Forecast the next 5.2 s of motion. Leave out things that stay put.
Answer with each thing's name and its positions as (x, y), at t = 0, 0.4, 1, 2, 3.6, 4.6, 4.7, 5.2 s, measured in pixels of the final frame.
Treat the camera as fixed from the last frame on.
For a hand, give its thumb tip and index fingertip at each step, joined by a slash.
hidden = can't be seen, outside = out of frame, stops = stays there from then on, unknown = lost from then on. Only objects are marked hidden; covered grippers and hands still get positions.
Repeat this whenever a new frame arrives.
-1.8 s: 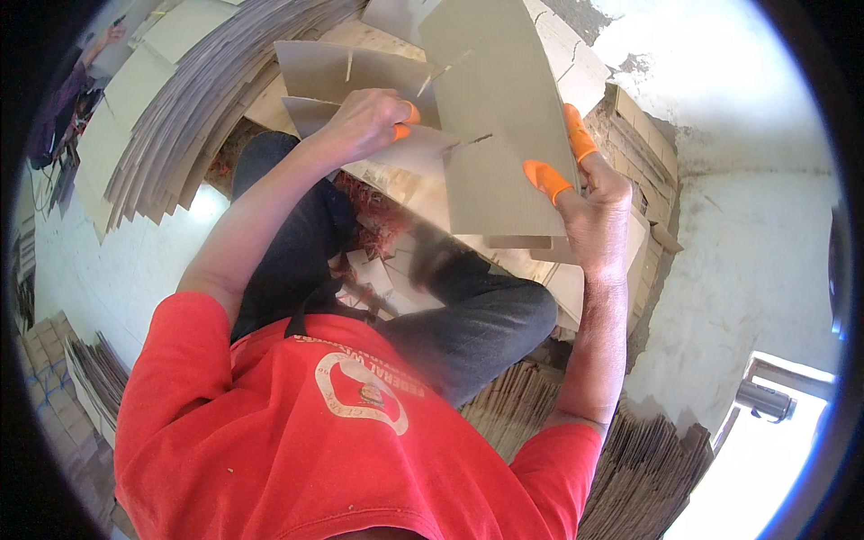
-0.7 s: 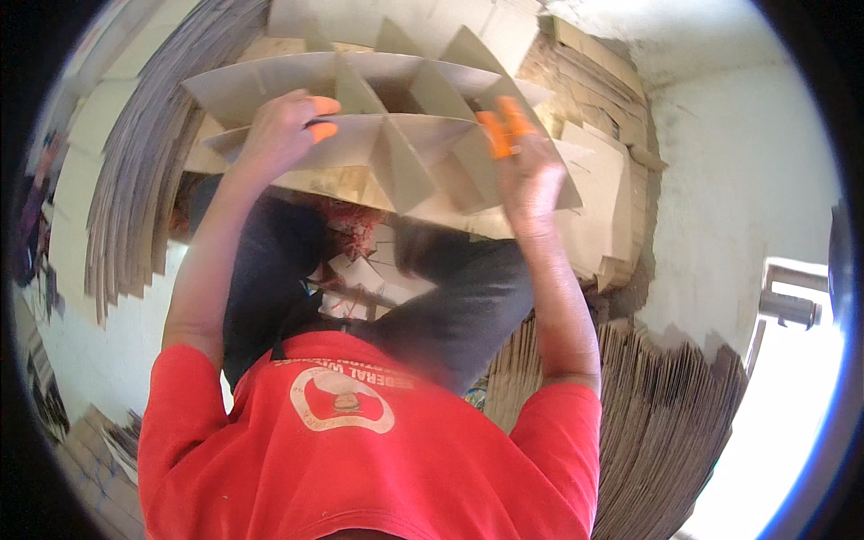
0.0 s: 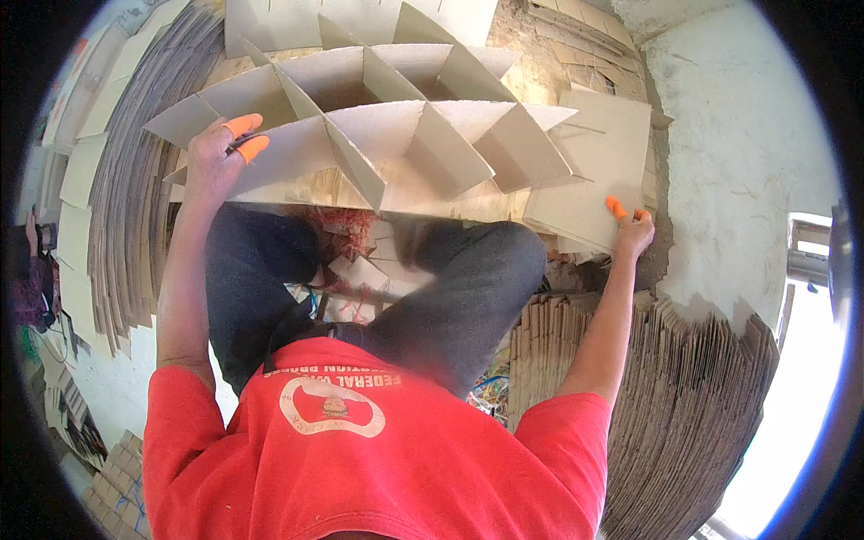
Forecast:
cardboard divider grid: (371, 115) (360, 110) (255, 135) (330, 107) hidden hidden hidden hidden
short slotted cardboard sheet: (328, 128) (337, 127) hidden (361, 173) hidden hidden hidden hidden
short slotted cardboard sheet: (598, 165) (643, 137) (236, 100) (201, 147) hidden hidden hidden hidden
short slotted cardboard sheet: hidden hidden hidden hidden (593, 150) (651, 126) (644, 118) (574, 1)
left hand: (260, 141)/(255, 117) (241, 142)/(235, 113) (225, 161)/(221, 147) (237, 148)/(236, 139) (71, 199)/(63, 171) (212, 119)/(207, 101) (221, 109)/(218, 91) outside
right hand: (612, 203)/(631, 214) (658, 188)/(659, 206) (378, 61)/outside (258, 137)/(248, 104) (569, 186)/(596, 164) (646, 192)/(655, 193) (647, 183)/(657, 183) (592, 64)/(620, 59)

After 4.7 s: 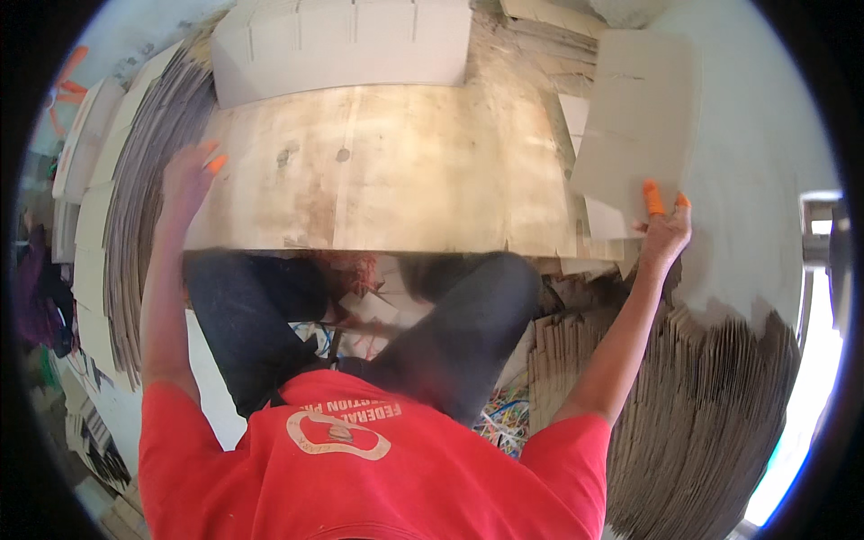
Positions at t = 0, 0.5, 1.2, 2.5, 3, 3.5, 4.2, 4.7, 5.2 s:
short slotted cardboard sheet: (637, 124) (542, 11) (505, 15) (467, 42) (472, 32) (456, 25) (444, 47) (446, 46) (442, 80)
long slotted cardboard strip: (342, 57) (342, 54) (344, 58) (375, 118) (395, 141) (382, 142) (373, 176) (377, 181) (375, 192)
long slotted cardboard strip: hidden hidden hidden (326, 33) (343, 59) (334, 50) (289, 79) (302, 79) (312, 91)
left hand: (218, 162)/(213, 145) (362, 32)/(361, 8) (364, 27)/(377, 18) (421, 96)/(414, 78) (374, 16)/outside (364, 26)/(372, 14) (366, 47)/(367, 47) (362, 52)/(369, 51) (368, 67)/(376, 62)
right hand: (647, 195)/(659, 193) (568, 77)/(597, 66) (524, 76)/(552, 57) (474, 109)/(497, 61) (478, 107)/(506, 67) (473, 97)/(495, 50) (474, 133)/(492, 66) (488, 153)/(501, 77) (477, 156)/(482, 93)

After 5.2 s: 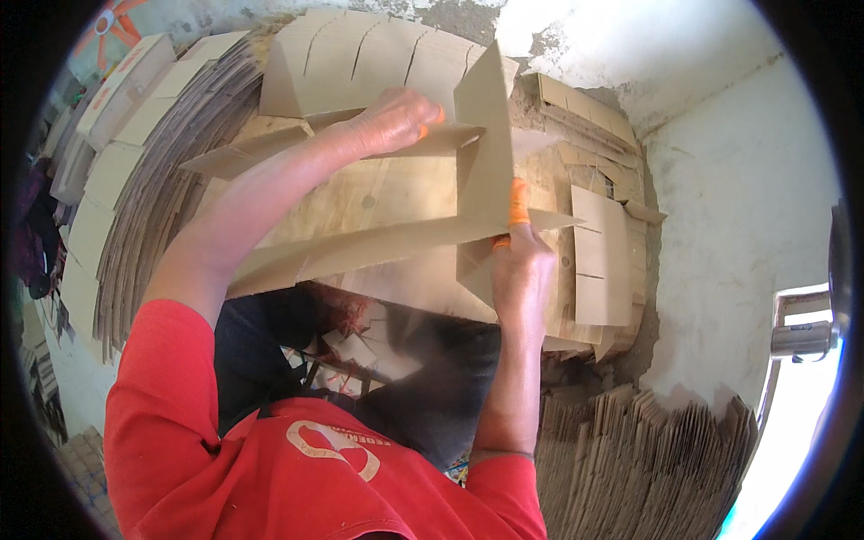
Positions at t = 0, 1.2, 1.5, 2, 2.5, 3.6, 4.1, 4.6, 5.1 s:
short slotted cardboard sheet: (486, 162) (476, 227) (479, 227) (486, 228) (491, 227) hidden (493, 311) (512, 301) (514, 302)
long slotted cardboard strip: (391, 243) (411, 250) (412, 250) (416, 246) (400, 248) (360, 239) (358, 234) (342, 226) (342, 231)
long slotted cardboard strip: (365, 135) (399, 180) (406, 180) (413, 179) (397, 182) (329, 174) (330, 167) stops
stack of short slotted cardboard sheets: (601, 256) (590, 263) (589, 263) (552, 272) (551, 275) (549, 329) stops
short slotted cardboard sheet: hidden hidden hidden hidden (558, 272) (503, 195) (466, 190) (453, 180) (447, 191)
left hand: (418, 127)/(425, 124) (351, 280)/(367, 230) (357, 250)/(379, 208) (367, 253)/(388, 209) (357, 246)/(378, 203) (352, 224)/(358, 216) (357, 217)/(360, 208) (343, 140)/(350, 133) (345, 133)/(347, 133)
right hand: (499, 236)/(517, 182) (609, 278)/(635, 285) (611, 282)/(634, 282) (583, 301)/(605, 286) (590, 311)/(596, 313) (573, 226)/(601, 173) (528, 206)/(539, 165) (518, 196)/(532, 162) (505, 212)/(507, 181)

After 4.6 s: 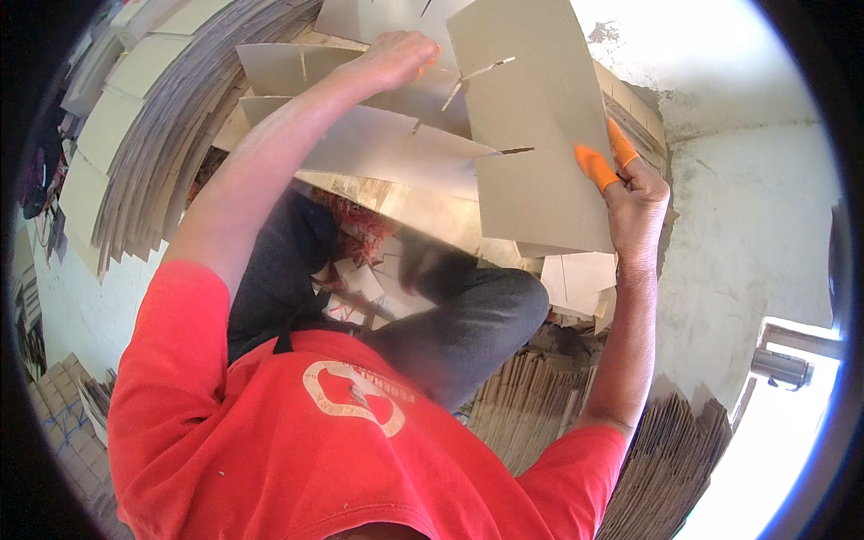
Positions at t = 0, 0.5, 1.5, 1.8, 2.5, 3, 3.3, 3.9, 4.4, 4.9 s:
short slotted cardboard sheet: (547, 251) (550, 253) (529, 129) (554, 166) (546, 157) (542, 160) (546, 182) (551, 218) (541, 220) (553, 159)
long slotted cardboard strip: (391, 148) (394, 152) (407, 151) (449, 157) (441, 136) (430, 143) (399, 140) (383, 136) (378, 131) (380, 129)
long slotted cardboard strip: (398, 88) (393, 87) (403, 85) (442, 95) (432, 77) (419, 81) (374, 75) (361, 63) (353, 56) (360, 56)
short slotted cardboard sheet: (533, 124) (518, 134) (484, 150) (489, 150) (484, 137) (481, 140) (473, 165) (494, 208) (497, 204) (486, 203)
short slotted cardboard sheet: hidden hidden hidden (579, 236) (576, 226) (652, 220) (580, 119) (475, 70) (450, 66) (425, 86)
left hand: (411, 66)/(420, 61) (416, 60)/(420, 59) (409, 51)/(420, 38) (373, 133)/(396, 93) (358, 102)/(370, 92) (358, 114)/(370, 83) (363, 120)/(373, 100) (373, 110)/(379, 100) stops
right hand: (588, 154)/(603, 129) (568, 166)/(574, 139) (524, 149)/(521, 128) (607, 240)/(637, 244) (588, 265)/(616, 253) (673, 275)/(674, 276) (645, 196)/(680, 167) (534, 115)/(568, 68) (508, 114)/(538, 63) (466, 128)/(476, 95)

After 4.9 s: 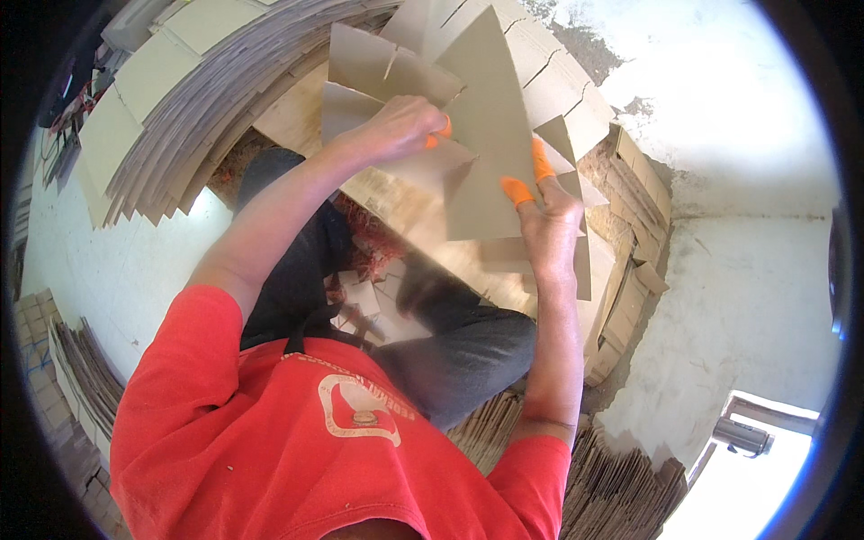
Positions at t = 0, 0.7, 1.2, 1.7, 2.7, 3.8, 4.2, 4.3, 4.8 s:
short slotted cardboard sheet: (574, 223) (569, 211) (572, 231) (567, 228) (545, 272) (560, 187) hidden hidden hidden
long slotted cardboard strip: (425, 159) (451, 168) (475, 183) (481, 186) (381, 146) (451, 159) (463, 143) (478, 140) hidden
long slotted cardboard strip: (425, 84) (466, 113) (482, 124) (480, 124) (372, 66) (441, 87) (467, 133) (482, 129) hidden
short slotted cardboard sheet: (506, 251) (510, 191) (518, 197) (520, 196) (517, 245) (515, 191) hidden hidden hidden
short slotted cardboard sheet: (486, 135) (455, 164) (433, 144) (444, 154) (465, 224) (465, 176) hidden hidden hidden
short slotted cardboard sheet: hidden hidden (568, 296) (596, 306) (462, 94) (398, 145) hidden hidden hidden
left hand: (429, 140)/(438, 134) (420, 141)/(433, 125) (388, 127)/(404, 102) (397, 124)/(411, 99) (372, 110)/(376, 101) (389, 121)/(424, 79) (431, 101)/(443, 98) (441, 99)/(443, 97) (204, 38)/(204, 10)
right hand: (514, 185)/(530, 157) (529, 202)/(552, 182) (562, 327)/(580, 337) (609, 351)/(609, 348) (512, 108)/(540, 64) (527, 119)/(552, 113) (510, 192)/(511, 156) (539, 201)/(539, 157) (591, 314)/(614, 314)

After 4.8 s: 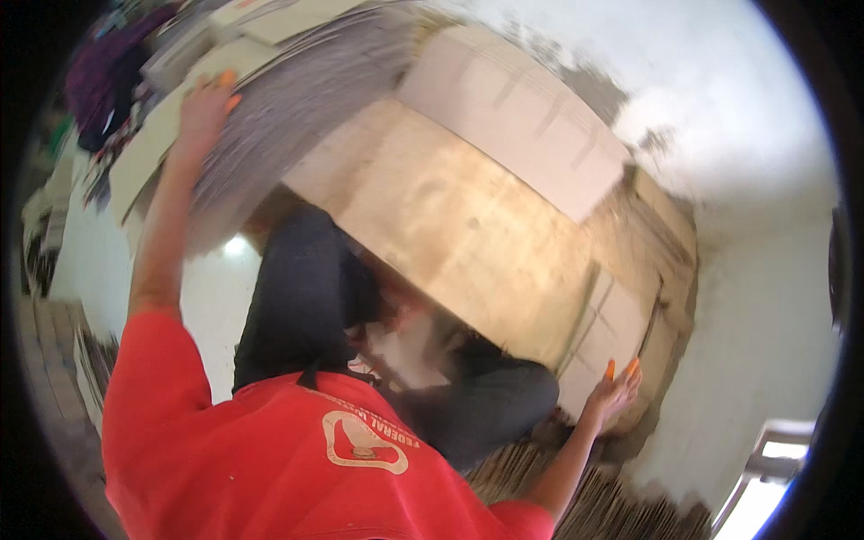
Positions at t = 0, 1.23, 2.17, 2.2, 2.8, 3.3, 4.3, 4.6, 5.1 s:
short slotted cardboard sheet: (606, 344) (681, 343) (646, 194) (645, 195) (609, 201) (600, 203) (614, 195) (621, 192) (606, 192)
long slotted cardboard strip: (513, 128) (513, 128) (509, 127) (510, 129) (481, 127) (467, 152) (526, 214) (530, 214) (500, 235)
long slotted cardboard strip: hidden hidden hidden hidden (555, 123) (555, 123) (508, 137) (514, 124) (501, 119)
left hand: (233, 101)/(231, 74) (443, 139)/(447, 119) (553, 133)/(555, 133) (551, 140)/(553, 140) (548, 188)/(550, 187) (537, 186)/(540, 186) (544, 121)/(557, 114) (543, 120)/(555, 118) (544, 135)/(549, 133)
right hand: (614, 360)/(638, 358) (682, 379)/(682, 378) (646, 241)/(673, 234) (645, 239)/(671, 231) (611, 231)/(640, 206) (606, 232)/(639, 201) (597, 251)/(631, 219) (603, 253)/(638, 218) (598, 256)/(630, 221)

